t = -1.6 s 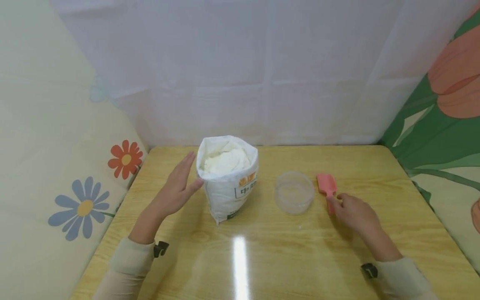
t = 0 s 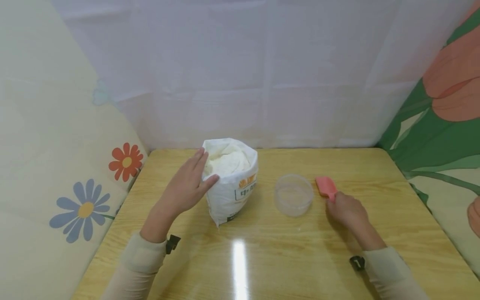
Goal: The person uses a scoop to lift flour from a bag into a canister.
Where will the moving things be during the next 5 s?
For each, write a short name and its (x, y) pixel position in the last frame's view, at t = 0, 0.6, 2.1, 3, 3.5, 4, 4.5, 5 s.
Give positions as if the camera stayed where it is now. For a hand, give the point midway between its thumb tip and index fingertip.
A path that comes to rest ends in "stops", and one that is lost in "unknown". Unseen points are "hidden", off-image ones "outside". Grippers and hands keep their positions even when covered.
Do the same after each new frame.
pink plastic scoop: (328, 190) (329, 187) (326, 177) (313, 176) (308, 176) (306, 176) (299, 172) (295, 166)
right hand: (338, 205) (342, 200) (338, 191) (330, 186) (327, 184) (325, 184) (319, 180) (316, 173)

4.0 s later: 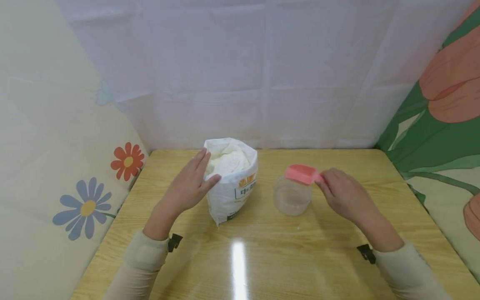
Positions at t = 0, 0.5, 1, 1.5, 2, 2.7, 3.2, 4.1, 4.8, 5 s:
pink plastic scoop: (305, 175) (298, 171) (294, 165) (289, 160) (284, 154) (272, 148) (266, 148) (259, 148) (253, 150) (252, 152)
right hand: (323, 183) (317, 179) (314, 172) (310, 168) (303, 161) (291, 154) (284, 152) (274, 150) (267, 150) (266, 150)

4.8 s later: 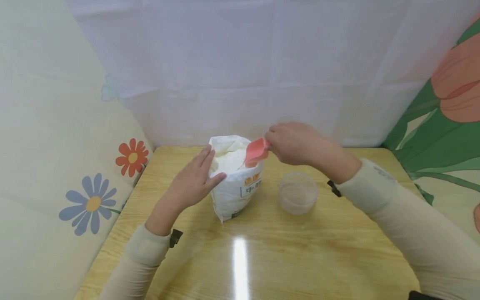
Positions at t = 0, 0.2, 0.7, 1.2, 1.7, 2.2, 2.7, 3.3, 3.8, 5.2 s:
pink plastic scoop: (259, 149) (257, 150) (252, 153) (247, 154) (242, 155) (238, 156) (236, 156) (235, 157) (237, 155) (242, 151)
right hand: (273, 149) (271, 149) (267, 152) (261, 154) (253, 157) (249, 158) (246, 158) (245, 159) (248, 159) (253, 150)

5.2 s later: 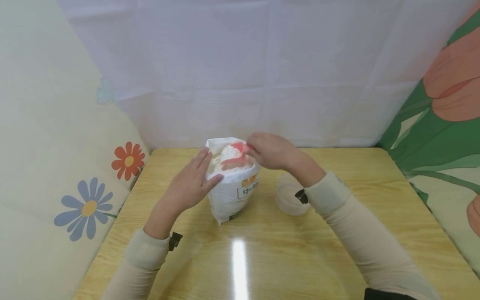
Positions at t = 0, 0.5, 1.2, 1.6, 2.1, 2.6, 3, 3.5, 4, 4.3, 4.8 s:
pink plastic scoop: (238, 152) (239, 150) (252, 145) (267, 145) (283, 149) (293, 160) (299, 170) (304, 180) (304, 185) stops
right hand: (248, 152) (251, 149) (266, 147) (284, 149) (300, 153) (312, 166) (316, 175) (321, 184) (320, 189) stops

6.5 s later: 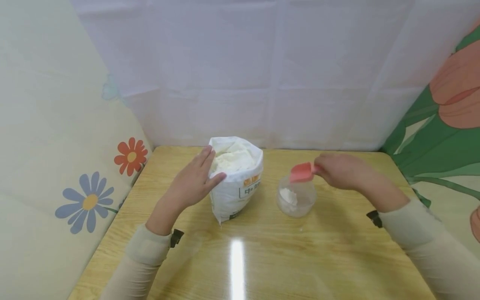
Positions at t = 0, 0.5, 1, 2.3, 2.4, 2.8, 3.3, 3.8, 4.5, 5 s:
pink plastic scoop: (305, 172) (297, 154) (277, 147) (253, 157) (251, 157) (242, 161) (237, 162) (234, 162) (237, 161) (237, 158)
right hand: (319, 175) (313, 157) (293, 149) (266, 157) (264, 158) (253, 164) (247, 165) (244, 167) (249, 164) (249, 159)

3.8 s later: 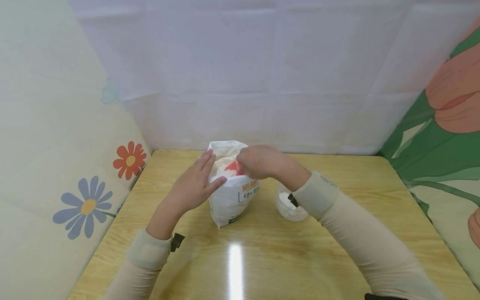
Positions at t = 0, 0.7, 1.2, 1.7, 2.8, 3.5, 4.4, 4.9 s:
pink plastic scoop: (234, 167) (237, 166) (237, 162) (239, 159) (248, 154) (267, 152) (291, 160) (295, 168)
right hand: (244, 172) (249, 169) (249, 163) (253, 160) (264, 157) (283, 156) (308, 167) (314, 175)

